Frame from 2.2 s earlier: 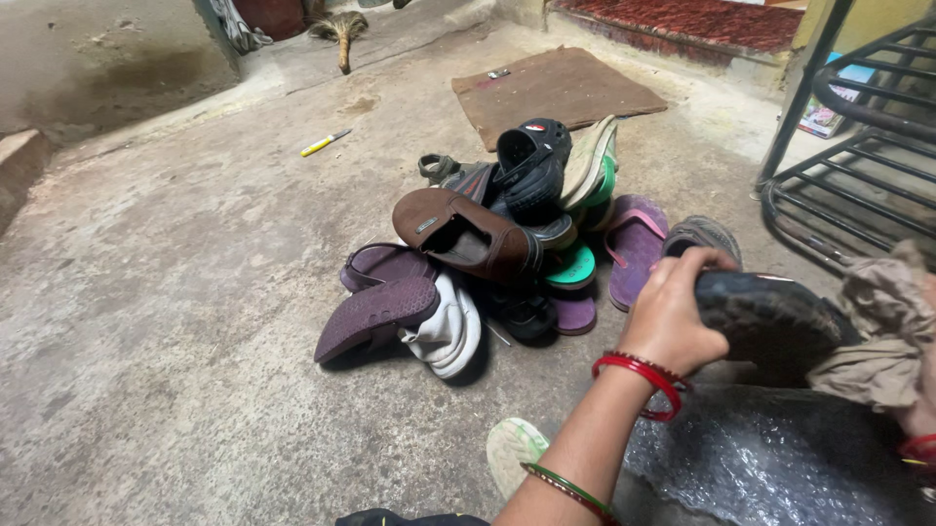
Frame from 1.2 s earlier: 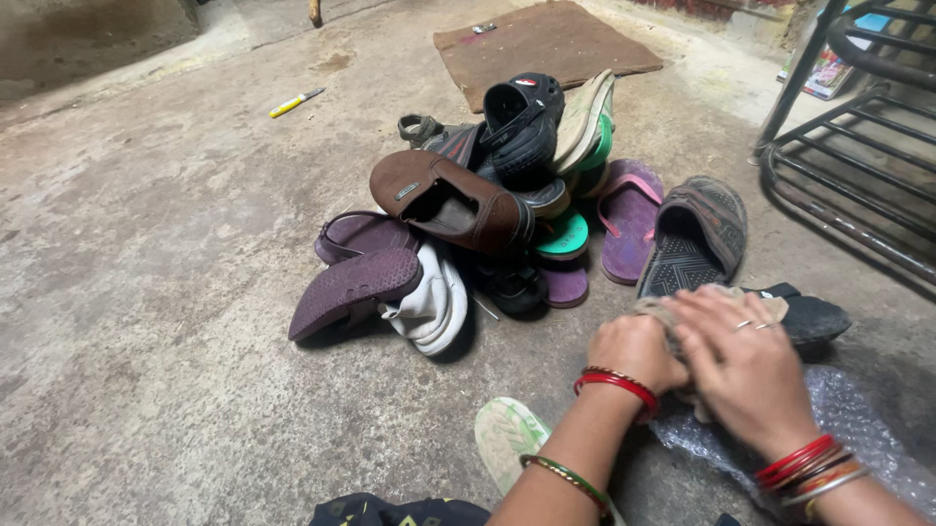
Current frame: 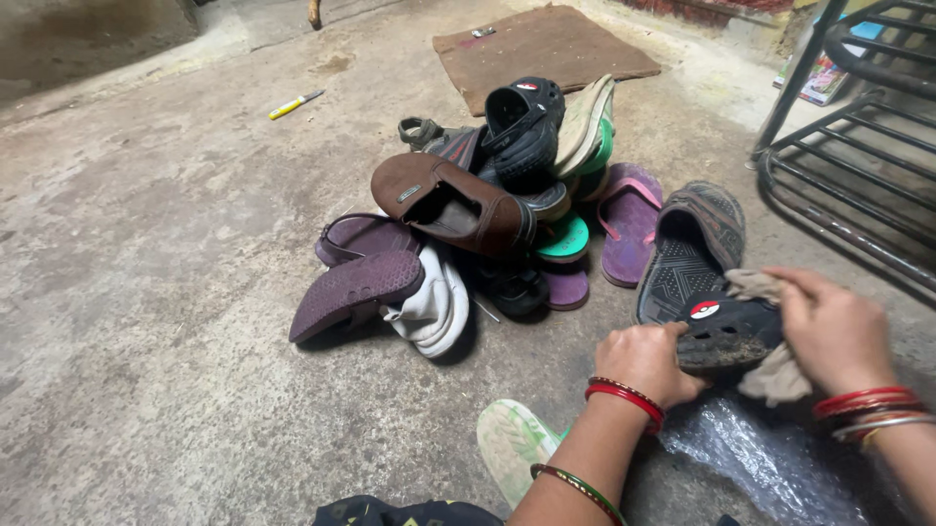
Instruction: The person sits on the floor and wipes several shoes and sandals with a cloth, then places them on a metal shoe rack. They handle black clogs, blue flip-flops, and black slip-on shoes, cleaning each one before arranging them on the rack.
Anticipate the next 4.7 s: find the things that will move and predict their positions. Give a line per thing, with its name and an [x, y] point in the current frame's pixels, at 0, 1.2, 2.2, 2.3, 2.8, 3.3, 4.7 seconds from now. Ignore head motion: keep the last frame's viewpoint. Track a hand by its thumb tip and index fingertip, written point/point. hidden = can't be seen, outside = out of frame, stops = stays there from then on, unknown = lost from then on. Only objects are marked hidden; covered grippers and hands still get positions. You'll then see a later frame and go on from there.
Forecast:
black clog with red-white badge: [736, 333] [776, 340] [772, 339] [778, 332] [781, 333] [776, 339] [764, 323]
beige cloth: [772, 343] [679, 359] [667, 320] [666, 334] [721, 386] [690, 328] [720, 397]
left hand: [704, 388]/[682, 328] [705, 419]/[650, 340] [700, 436]/[649, 335] [702, 436]/[653, 337] [702, 433]/[660, 337] [708, 429]/[662, 329] [700, 420]/[659, 333]
right hand: [782, 286]/[767, 272] [652, 295]/[669, 304] [655, 280]/[667, 282] [651, 292]/[663, 289] [730, 393]/[694, 341] [686, 290]/[692, 281] [708, 418]/[679, 355]

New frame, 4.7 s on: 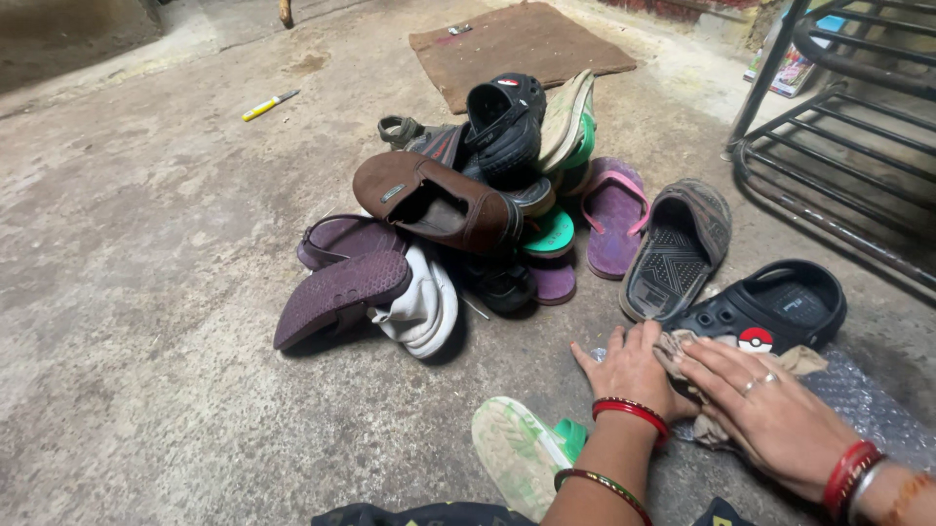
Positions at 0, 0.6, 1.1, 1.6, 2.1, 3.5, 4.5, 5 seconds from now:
black clog with red-white badge: [755, 317] [766, 314] [770, 323] [789, 291] [796, 272] outside outside outside
beige cloth: [717, 394] [684, 346] [742, 411] [875, 430] stops
left hand: [697, 417]/[652, 331] [707, 425]/[650, 337] [717, 420]/[655, 320] [728, 360]/[698, 243] [696, 294]/[688, 185] outside outside outside
right hand: [706, 416]/[674, 354] [658, 291]/[664, 283] [771, 377]/[738, 352] [860, 295]/[865, 292] [875, 272]/[867, 266] outside outside outside

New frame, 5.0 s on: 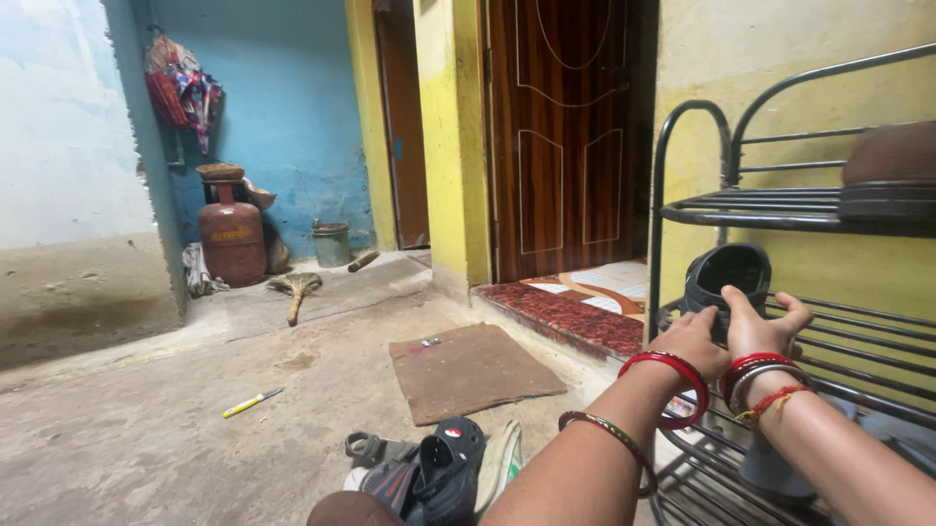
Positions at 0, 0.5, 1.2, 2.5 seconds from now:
black clog with red-white badge: [727, 286] [704, 293] [696, 299] hidden
left hand: [735, 359]/[709, 303] [688, 346]/[673, 314] [669, 385]/[665, 338] outside
right hand: [726, 294]/[784, 301] [691, 300]/[735, 294] [675, 336]/[723, 314] outside

